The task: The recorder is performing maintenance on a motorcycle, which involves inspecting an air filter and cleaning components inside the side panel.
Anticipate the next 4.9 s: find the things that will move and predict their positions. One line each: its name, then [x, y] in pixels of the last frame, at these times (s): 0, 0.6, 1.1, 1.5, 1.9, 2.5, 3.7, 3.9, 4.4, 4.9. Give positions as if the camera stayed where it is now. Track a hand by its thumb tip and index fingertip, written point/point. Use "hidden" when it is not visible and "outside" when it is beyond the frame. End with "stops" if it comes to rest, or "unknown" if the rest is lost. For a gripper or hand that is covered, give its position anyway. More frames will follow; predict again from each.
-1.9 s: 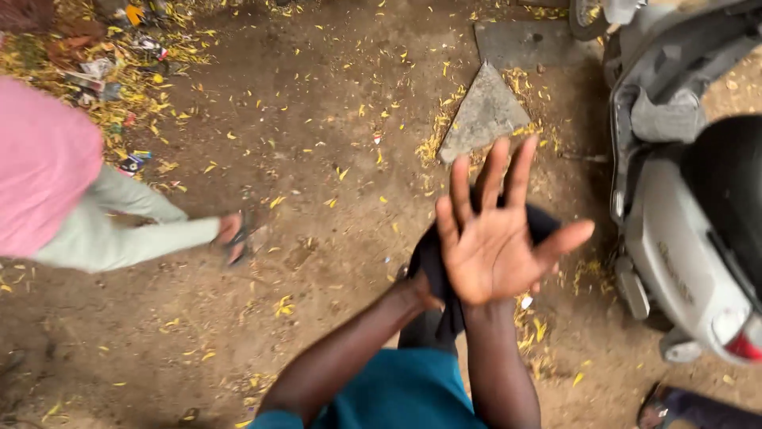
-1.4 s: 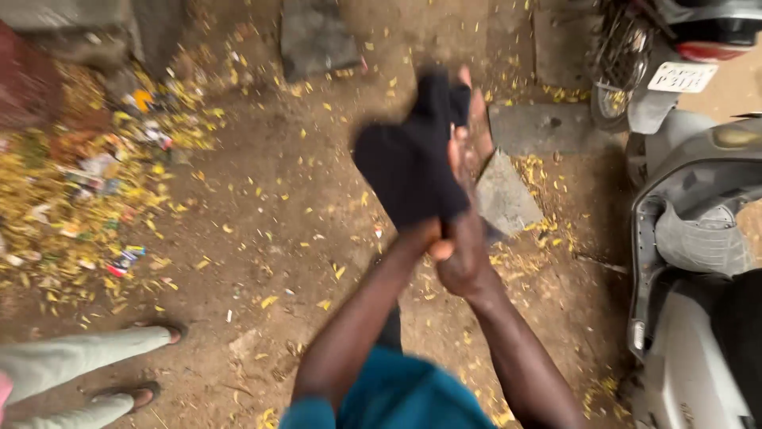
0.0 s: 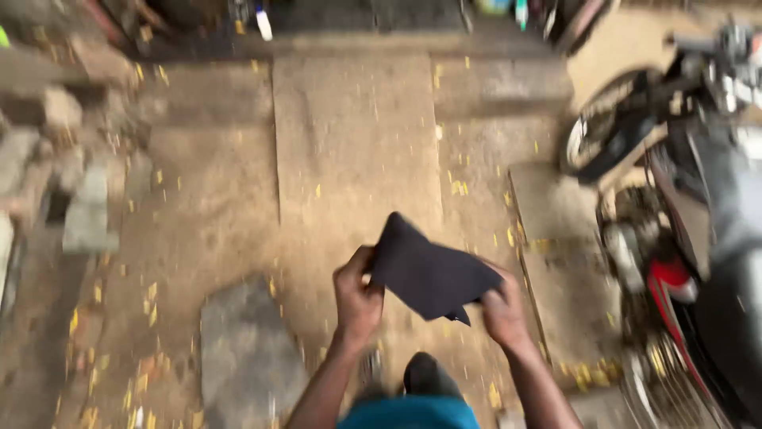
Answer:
black cloth: [429, 274] [402, 43] outside outside outside outside outside outside outside outside
left hand: [386, 272]/[391, 261] [407, 29]/[401, 26] [416, 2]/outside outside outside outside outside outside outside outside
right hand: [473, 285]/[458, 275] [399, 29]/[396, 22] outside outside outside outside outside outside outside outside

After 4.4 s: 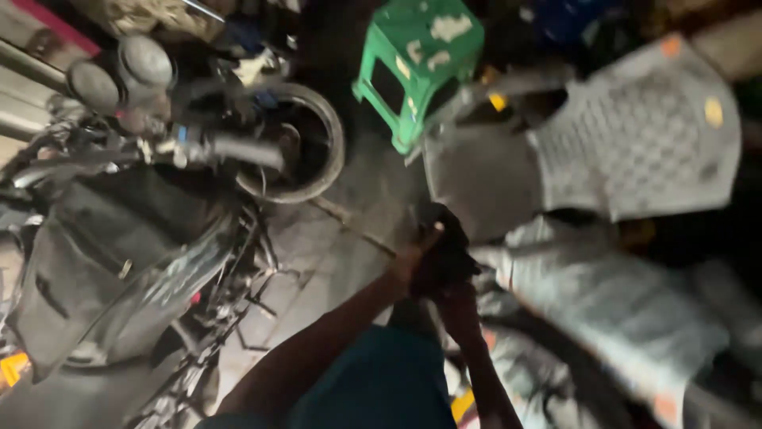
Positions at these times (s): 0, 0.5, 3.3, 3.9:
black cloth: [443, 253] [518, 148] hidden [349, 135]
blue patterned rag: hidden hidden [308, 17] [343, 96]
left hand: [439, 229]/[451, 237] [519, 130]/[520, 133] unknown
right hand: [443, 288]/[447, 273] [503, 189]/[506, 184] outside/[310, 11] [318, 93]/[323, 102]

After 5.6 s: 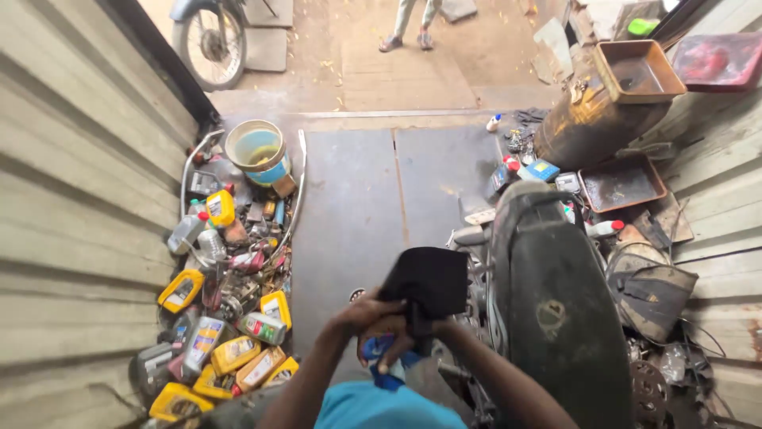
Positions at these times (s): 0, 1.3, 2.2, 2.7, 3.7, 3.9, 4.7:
black cloth: [426, 284] outside outside outside outside outside outside
blue patterned rag: [386, 357] outside outside outside outside outside outside
left hand: [394, 309]/[405, 305] outside outside outside outside outside outside
right hand: [457, 310]/[445, 297] outside outside outside outside outside outside

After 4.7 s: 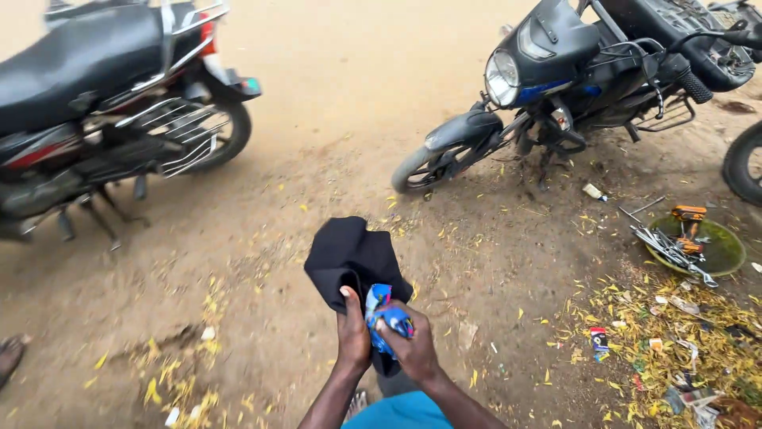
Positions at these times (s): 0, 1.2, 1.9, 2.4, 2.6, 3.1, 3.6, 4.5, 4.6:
black cloth: [354, 265] [381, 1] outside outside outside outside outside [644, 30] [643, 30]
blue patterned rag: [386, 316] outside outside outside outside outside [578, 8] [611, 55] [607, 64]
left hand: [343, 292]/[358, 280] outside/[374, 20] outside outside outside outside outside [639, 38]/[649, 28] [640, 40]/[649, 26]
right hand: [381, 322]/[378, 315] outside outside outside outside outside [579, 8]/[578, 15] [613, 54]/[612, 56] [614, 60]/[610, 70]

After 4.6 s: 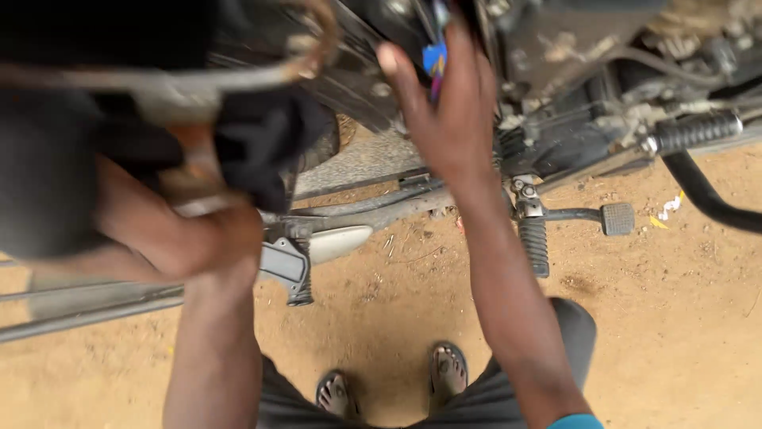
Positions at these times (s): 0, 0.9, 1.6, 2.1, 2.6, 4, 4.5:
black cloth: [119, 161] [191, 138] [80, 145] [183, 135] [153, 113] hidden hidden
blue patterned rag: [436, 54] [437, 78] [503, 223] [456, 101] hidden [445, 83] [451, 94]
left hand: [166, 124]/[75, 137] [133, 106]/[36, 154] [124, 174]/[33, 98] [196, 146]/[40, 63] [200, 130]/[159, 79] unknown
right hand: [393, 59]/[443, 10] [431, 99]/[439, 63] [516, 250]/[527, 230] [404, 98]/[455, 54] [468, 10]/outside outside [403, 4]/outside

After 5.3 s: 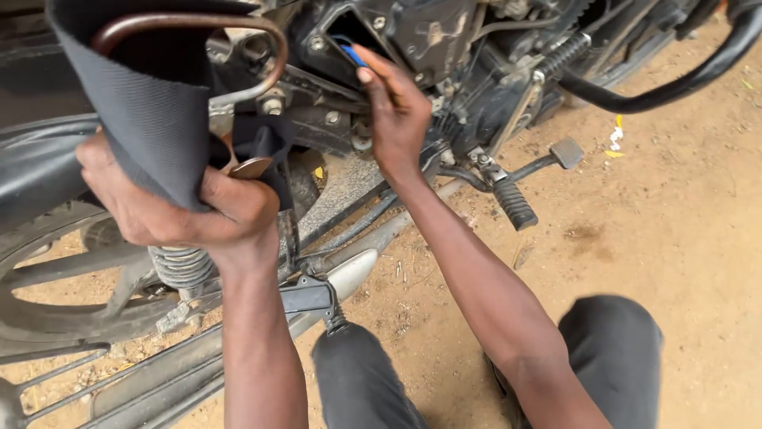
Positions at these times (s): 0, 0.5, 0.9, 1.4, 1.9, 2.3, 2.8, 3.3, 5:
black cloth: [161, 107] [170, 99] [278, 232] [324, 242] [328, 241] [327, 243] [328, 248] [330, 244] [276, 297]
blue patterned rag: [352, 55] [425, 144] [480, 225] [366, 69] [403, 102] [417, 126] [381, 103] [384, 90] [386, 128]
yellow air filter: hidden hidden hidden hidden hidden hidden outside outside [608, 96]
left hand: [197, 158]/[164, 137] [196, 145]/[144, 109] [295, 256]/[256, 237] [303, 276]/[302, 242] [309, 281]/[307, 244] [309, 282]/[306, 248] [312, 280]/[307, 249] [316, 274]/[311, 248] [393, 282]/[351, 240]
right hand: [360, 73]/[355, 53] [518, 156]/[525, 155] [512, 206]/[514, 195] [331, 177]/[348, 80] [323, 71]/[334, 24] [331, 84]/[343, 48] [399, 127]/[400, 109] [351, 102]/[370, 58] [666, 66]/[630, 50]

